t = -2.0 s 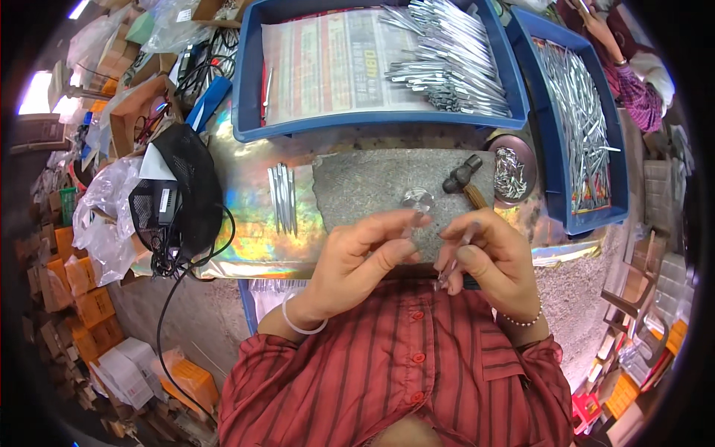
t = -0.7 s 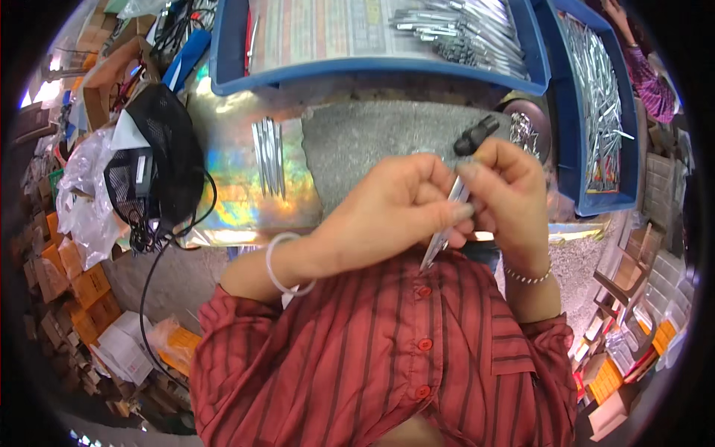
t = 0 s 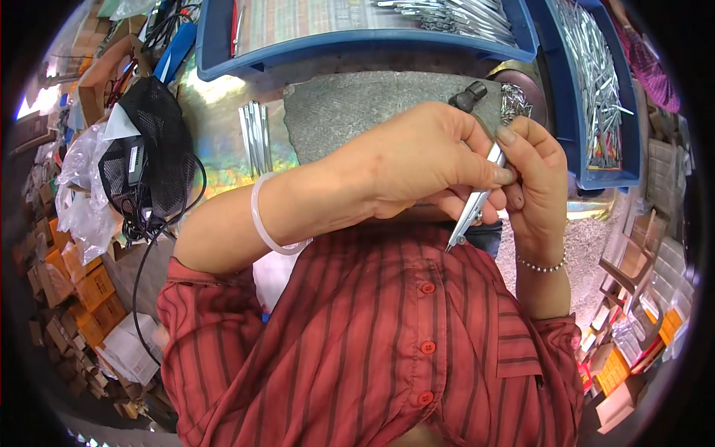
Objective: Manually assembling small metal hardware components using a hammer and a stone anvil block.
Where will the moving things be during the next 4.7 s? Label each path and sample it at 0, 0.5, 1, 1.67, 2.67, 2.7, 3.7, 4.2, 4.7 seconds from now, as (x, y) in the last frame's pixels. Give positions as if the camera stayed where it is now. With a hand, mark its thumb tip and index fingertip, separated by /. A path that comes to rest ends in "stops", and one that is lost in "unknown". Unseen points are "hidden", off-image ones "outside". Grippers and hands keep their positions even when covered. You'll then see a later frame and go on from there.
slim silver metal leg piece: hidden hidden hidden (402, 140) (331, 134) (330, 132) (379, 151) (420, 178) (410, 168)
pointed silver metal compass part: (475, 201) (492, 216) (493, 217) hidden hidden hidden hidden (543, 150) (546, 149)
left hand: (509, 169)/(495, 169) (528, 200)/(510, 196) (530, 196)/(515, 199) (392, 129)/(384, 121) (335, 131)/(333, 118) (333, 129)/(333, 117) (379, 159)/(378, 147) (425, 176)/(423, 169) (413, 162)/(414, 158)
right hand: (503, 129)/(510, 149) (529, 157)/(528, 172) (523, 161)/(525, 175) (554, 150)/(559, 140) (332, 90)/(334, 94) (331, 87)/(332, 92) (404, 112)/(396, 109) (547, 167)/(552, 157) (548, 162)/(554, 154)

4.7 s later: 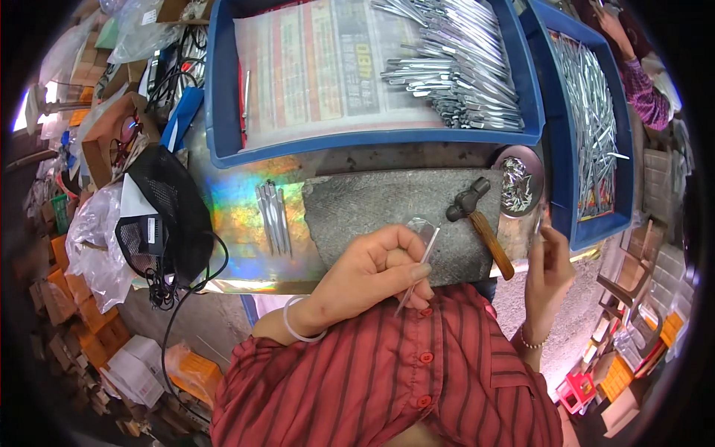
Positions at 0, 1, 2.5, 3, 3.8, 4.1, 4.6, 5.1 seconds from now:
slim silver metal leg piece: (417, 272) (374, 272) (381, 283) (385, 283) (385, 284) (379, 287) (377, 285) (378, 276)
left hand: (420, 268)/(421, 261) (374, 266)/(379, 259) (390, 288)/(383, 264) (391, 290)/(385, 260) (391, 280)/(383, 261) (383, 268)/(384, 252) (381, 268)/(385, 231) (376, 264)/(381, 237)
right hand: (538, 238)/(544, 229) (376, 231)/(373, 231) (385, 238)/(381, 237) (385, 238)/(381, 236) (386, 240)/(382, 237) (388, 246)/(381, 234) (389, 245)/(384, 215) (384, 245)/(378, 225)

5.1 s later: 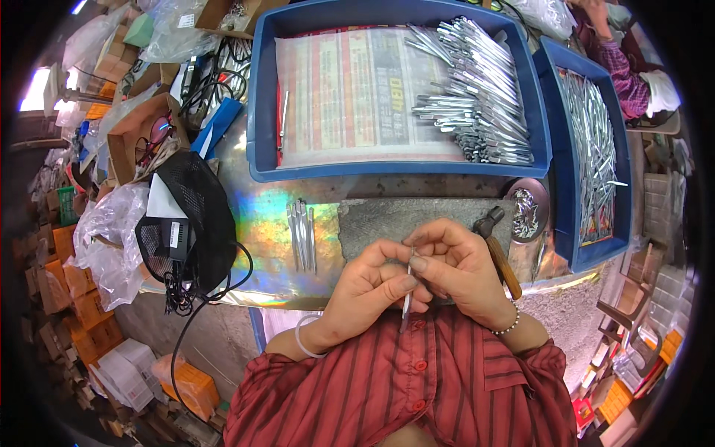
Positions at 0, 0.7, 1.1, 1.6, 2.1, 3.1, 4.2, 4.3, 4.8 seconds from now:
slim silver metal leg piece: (408, 291) (420, 314) (436, 314) (438, 295) (433, 297) (433, 314) (440, 305) (446, 307) (447, 315)
left hand: (406, 279)/(410, 256) (422, 293)/(426, 282) (437, 294)/(438, 286) (437, 280)/(442, 274) (436, 278)/(443, 273) (443, 293)/(449, 273) (448, 288)/(454, 266) (456, 287)/(461, 264) (458, 298)/(465, 281)
right hand: (418, 261)/(412, 243) (436, 276)/(434, 263) (454, 274)/(445, 267) (453, 258)/(442, 253) (451, 257)/(443, 248) (466, 275)/(460, 266) (577, 283)/(579, 277) (586, 278)/(595, 274) (587, 259)/(598, 252)

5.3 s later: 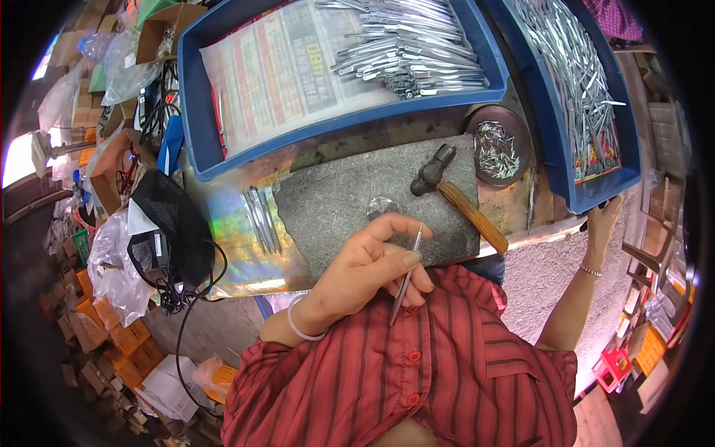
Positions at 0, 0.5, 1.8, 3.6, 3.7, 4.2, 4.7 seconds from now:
slim silver metal leg piece: (407, 277) (405, 268) (402, 291) (401, 295) (400, 295) hidden hidden
black pliers: (595, 212) (594, 217) (456, 281) (428, 288) (427, 287) (411, 286) (403, 289)
left hand: (414, 254)/(425, 235) (411, 248)/(421, 227) (402, 289)/(423, 278) (398, 295)/(408, 300) (397, 296)/(407, 300) (384, 293)/(386, 294) (380, 296)/(386, 300)
right hand: (597, 193)/(610, 189) (595, 204)/(610, 206) (453, 317)/(447, 295) (425, 311)/(422, 290) (424, 311)/(422, 290) (411, 300)/(412, 280) (409, 299)/(412, 282)

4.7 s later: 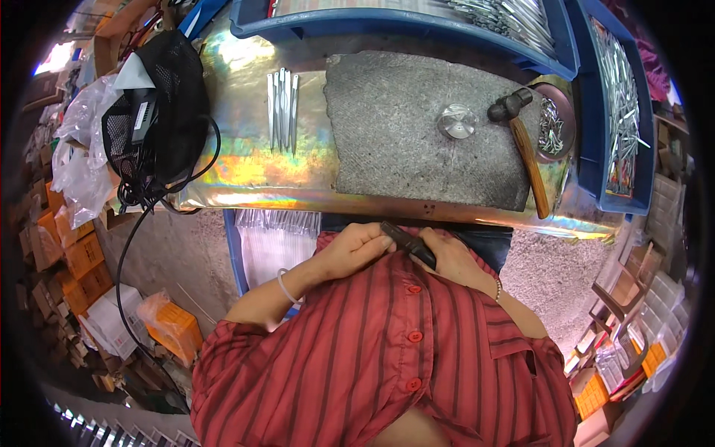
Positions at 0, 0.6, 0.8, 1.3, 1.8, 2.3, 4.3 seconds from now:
black pliers: (409, 244) (406, 244) (404, 246) (422, 241) (409, 232) (412, 231) (611, 221)
left hand: (389, 243)/(392, 249) (384, 243)/(386, 238) (383, 245)/(387, 241) (352, 257)/(350, 255) (376, 232)/(384, 228) (372, 234)/(376, 233) (376, 220)/(395, 205)
right hand: (414, 257)/(421, 238) (409, 255)/(419, 243) (409, 257)/(418, 245) (417, 253)/(424, 238) (412, 247)/(424, 236) (408, 252)/(409, 220) (616, 221)/(624, 218)

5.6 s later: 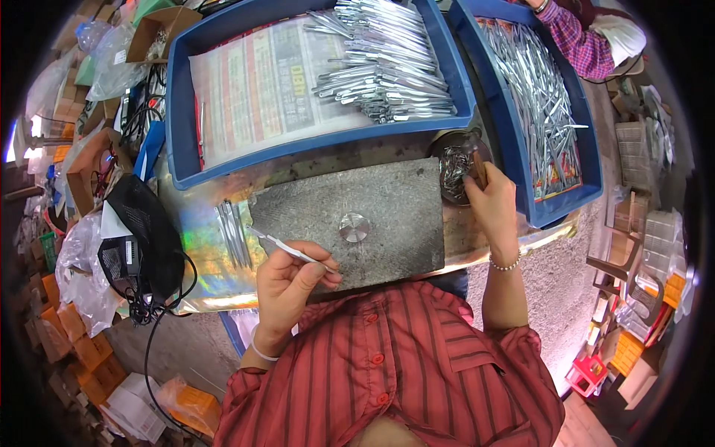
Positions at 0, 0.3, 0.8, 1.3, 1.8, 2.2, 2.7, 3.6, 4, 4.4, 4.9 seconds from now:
slim silver metal leg piece: (294, 251) (297, 244) (302, 246) (312, 250) (340, 244) (339, 244) (311, 244) (308, 232) (310, 232) (312, 236) (366, 255)
wooden-handled ball-peen hammer: (479, 169) (496, 168) (502, 177) (505, 178) (433, 234) (424, 244) (417, 229) (432, 225) (432, 226) stops
tiny metal pin: hidden hidden hidden hidden (389, 262) (377, 260) (349, 253) hidden hidden hidden hidden
left hand: (317, 265)/(321, 252) (322, 258)/(325, 248) (327, 263)/(330, 252) (339, 271)/(343, 257) (352, 251)/(364, 245) (345, 248)/(359, 243) (316, 245)/(325, 239) (343, 233)/(344, 231) (344, 231)/(345, 232) (345, 233)/(346, 232) (350, 246)/(364, 234)
right hand: (471, 176)/(481, 176) (478, 174)/(480, 178) (477, 185)/(477, 174) (487, 179)/(486, 172) (398, 261)/(403, 250) (384, 265)/(390, 249) (394, 254)/(398, 220) (412, 247)/(409, 231) stops

